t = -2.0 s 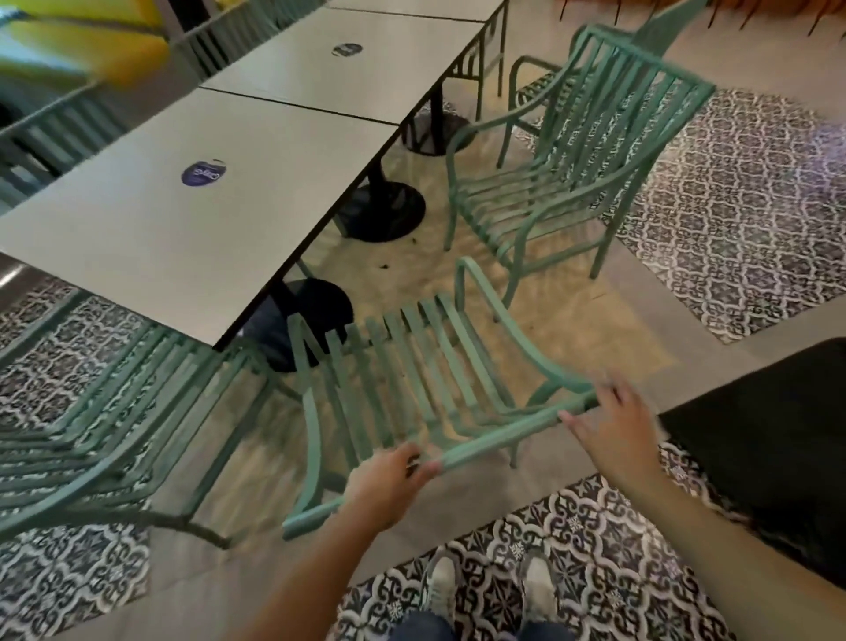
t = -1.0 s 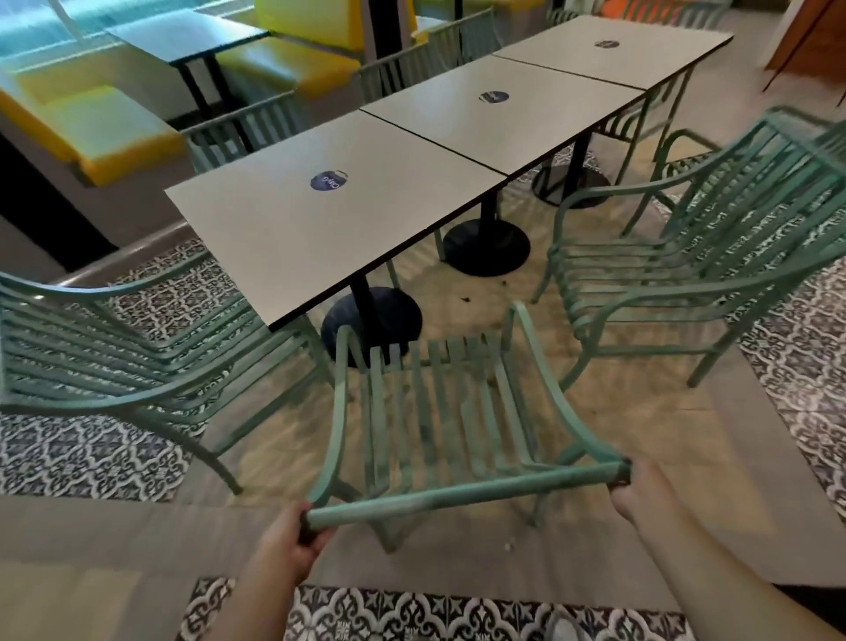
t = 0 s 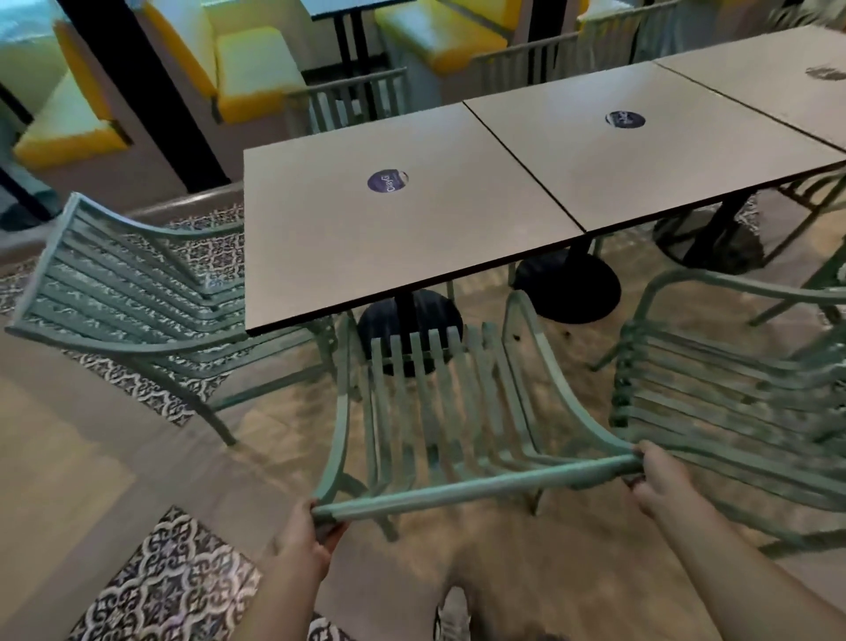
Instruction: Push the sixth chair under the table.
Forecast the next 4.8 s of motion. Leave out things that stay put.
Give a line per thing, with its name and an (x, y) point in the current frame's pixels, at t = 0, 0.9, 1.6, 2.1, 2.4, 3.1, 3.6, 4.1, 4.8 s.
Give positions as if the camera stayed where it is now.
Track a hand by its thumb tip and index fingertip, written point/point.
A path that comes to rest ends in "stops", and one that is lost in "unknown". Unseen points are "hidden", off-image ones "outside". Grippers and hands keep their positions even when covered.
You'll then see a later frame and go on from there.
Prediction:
green slatted armchair: (449, 427) (472, 394) (458, 374) (451, 359) (449, 355) (446, 349) stops
left hand: (321, 498)/(327, 500) (375, 464)/(381, 466) (366, 428)/(373, 430) (359, 405)/(363, 411) (359, 393)/(366, 401) (356, 385)/(358, 397) (350, 390)/(354, 402) (345, 389)/(349, 399) (354, 385)/(358, 396)
right hand: (630, 446)/(628, 449) (634, 382)/(632, 383) (607, 347)/(604, 356) (590, 333)/(590, 337) (585, 322)/(585, 332) (576, 314)/(579, 324) (575, 319)/(577, 325) (573, 320)/(574, 328) (576, 314)/(577, 323)

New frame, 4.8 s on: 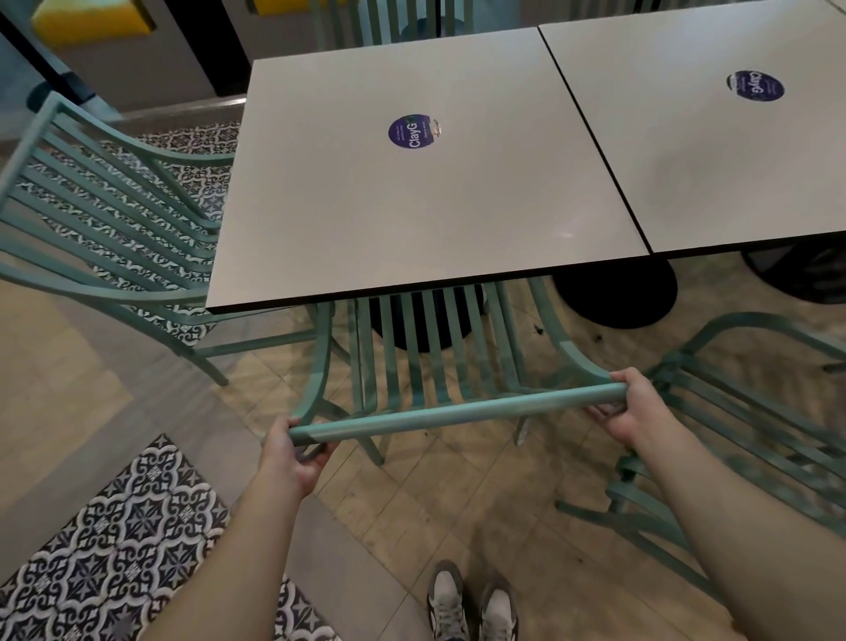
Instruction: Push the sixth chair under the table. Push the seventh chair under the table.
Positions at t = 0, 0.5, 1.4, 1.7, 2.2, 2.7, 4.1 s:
green slatted armchair: (439, 366) (436, 373) (599, 387) stops
green slatted armchair: (756, 449) (756, 449) (756, 449) (756, 449) (756, 449) (798, 493) (749, 498)
left hand: (304, 415)/(313, 421) (299, 421)/(308, 427) (563, 456)/(564, 415) outside outside outside outside
right hand: (605, 376)/(604, 381) (602, 381)/(600, 386) (735, 495)/(755, 452) outside outside outside outside

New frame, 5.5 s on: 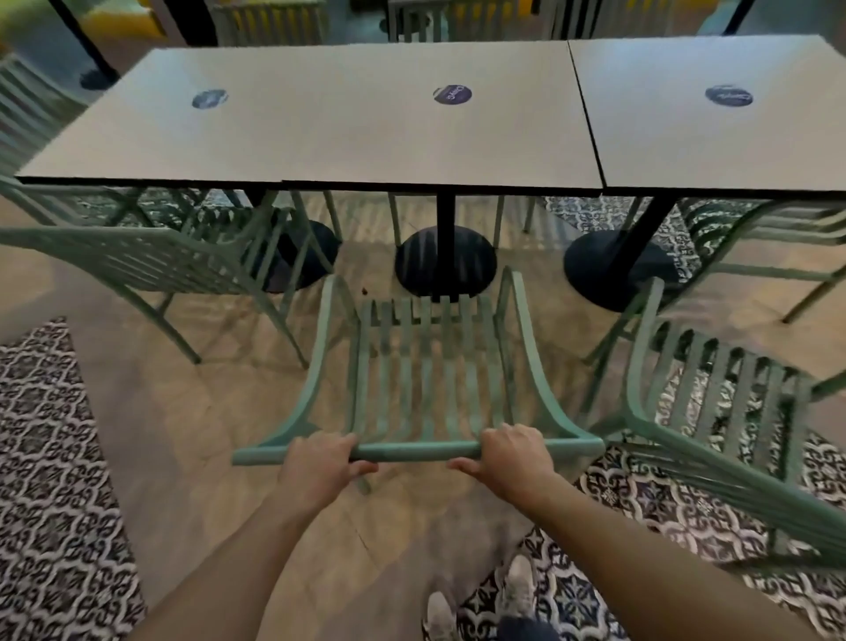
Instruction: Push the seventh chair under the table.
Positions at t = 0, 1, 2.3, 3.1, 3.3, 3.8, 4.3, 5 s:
green slatted armchair: (426, 390) (424, 385) (430, 288) (435, 281) stops
left hand: (379, 460)/(350, 453) (266, 432)/(274, 435) (299, 264)/(301, 276) (320, 240)/(320, 255) stops
right hand: (448, 457)/(487, 450) (558, 414)/(553, 422) (526, 263)/(527, 282) (534, 240)/(541, 260) stops

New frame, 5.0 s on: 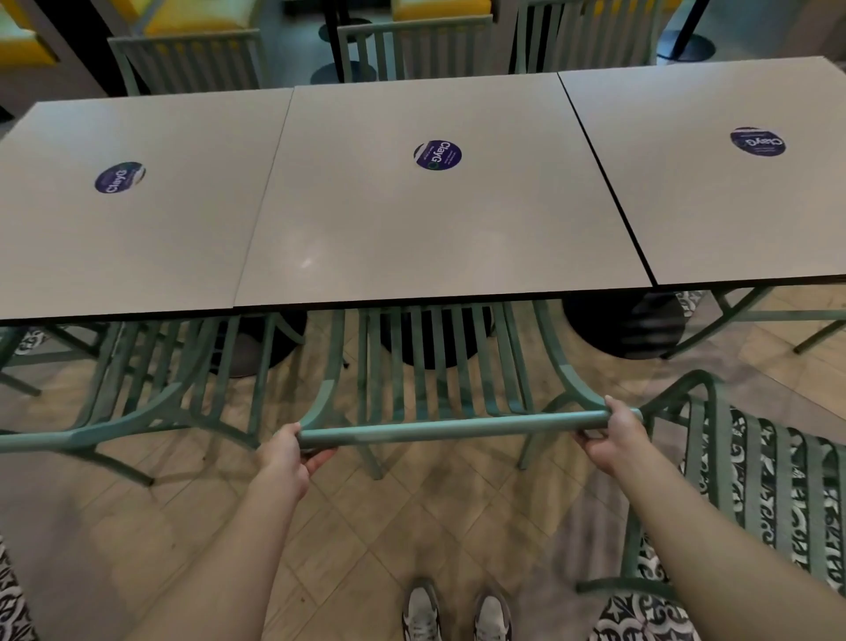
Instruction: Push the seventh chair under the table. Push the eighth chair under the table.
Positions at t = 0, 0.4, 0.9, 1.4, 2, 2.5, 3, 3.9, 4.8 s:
green slatted armchair: (442, 379) (440, 378) (452, 362) stops
green slatted armchair: (756, 493) (756, 493) (756, 493) (756, 493) outside outside outside outside outside
left hand: (302, 425)/(301, 431) (304, 424)/(303, 432) (389, 453)/(391, 467) (585, 573)/(580, 586) outside outside outside outside outside
right hand: (600, 395)/(603, 411) (598, 395)/(600, 410) (603, 463)/(601, 460) outside outside outside outside outside outside

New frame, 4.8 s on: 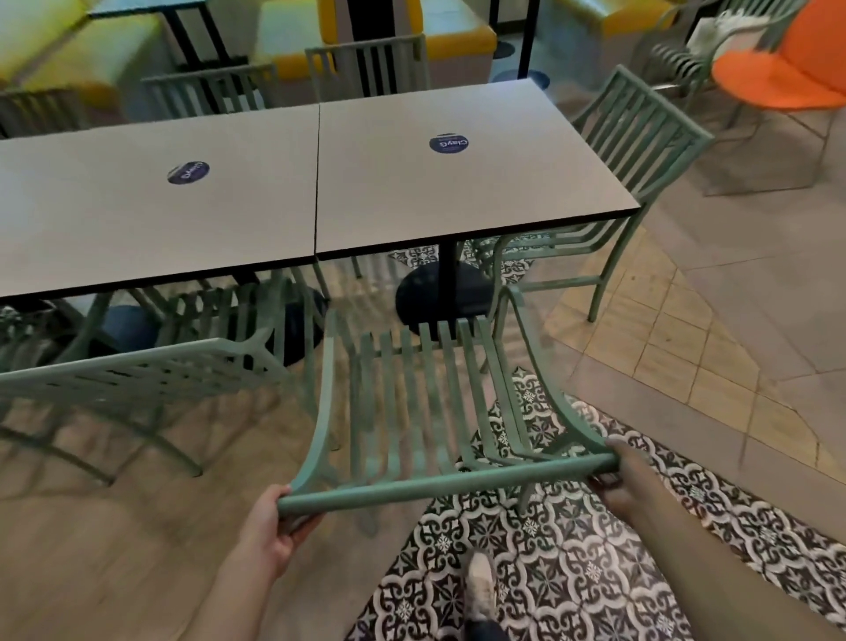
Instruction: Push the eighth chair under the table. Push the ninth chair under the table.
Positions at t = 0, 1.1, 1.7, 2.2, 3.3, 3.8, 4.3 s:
green slatted armchair: (426, 420) (398, 366) (399, 364) (551, 241) stops
left hand: (295, 488)/(304, 492) (270, 397)/(276, 397) (264, 400)/(271, 407) (355, 325)/(352, 312) (719, 162)/(704, 157) (736, 98)/(717, 101) (702, 83)/(685, 88)
right hand: (599, 439)/(591, 445) (531, 362)/(531, 371) (540, 361)/(560, 375) (531, 341)/(549, 318) (789, 165)/(795, 135) (791, 90)/(790, 68) (726, 67)/(710, 52)

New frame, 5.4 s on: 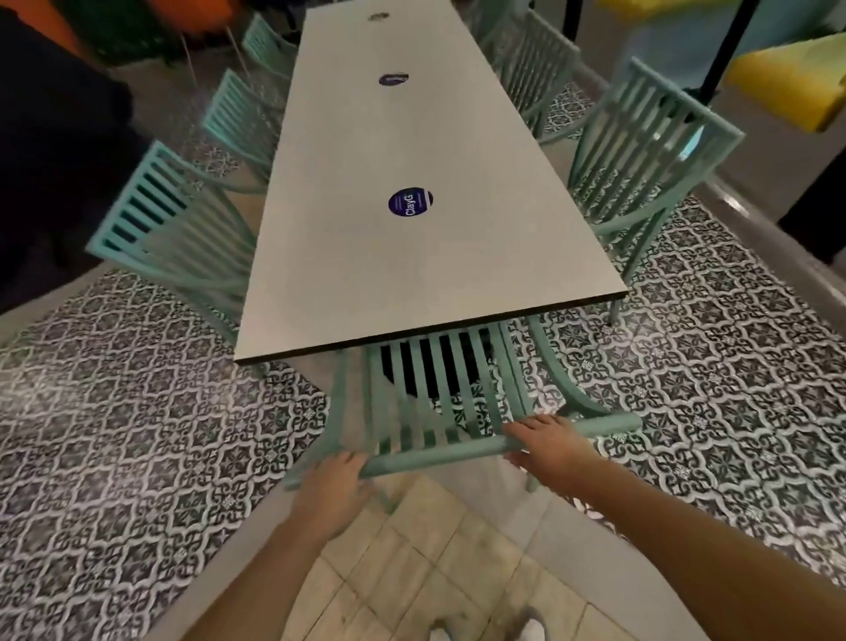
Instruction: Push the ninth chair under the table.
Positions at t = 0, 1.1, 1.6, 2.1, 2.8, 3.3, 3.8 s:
green slatted armchair: (436, 403) (444, 454) (445, 465) (449, 471) (448, 483) stops
left hand: (380, 476)/(372, 457) (375, 570)/(370, 543) (374, 598)/(365, 569) (294, 603)/(293, 607) (293, 633)/(301, 633) outside (297, 638)/(310, 624)
right hand: (505, 450)/(501, 428) (531, 551)/(530, 521) (531, 583)/(536, 554) (652, 538)/(695, 536) (656, 564)/(661, 560) (656, 571)/(660, 565) (660, 568)/(654, 562)

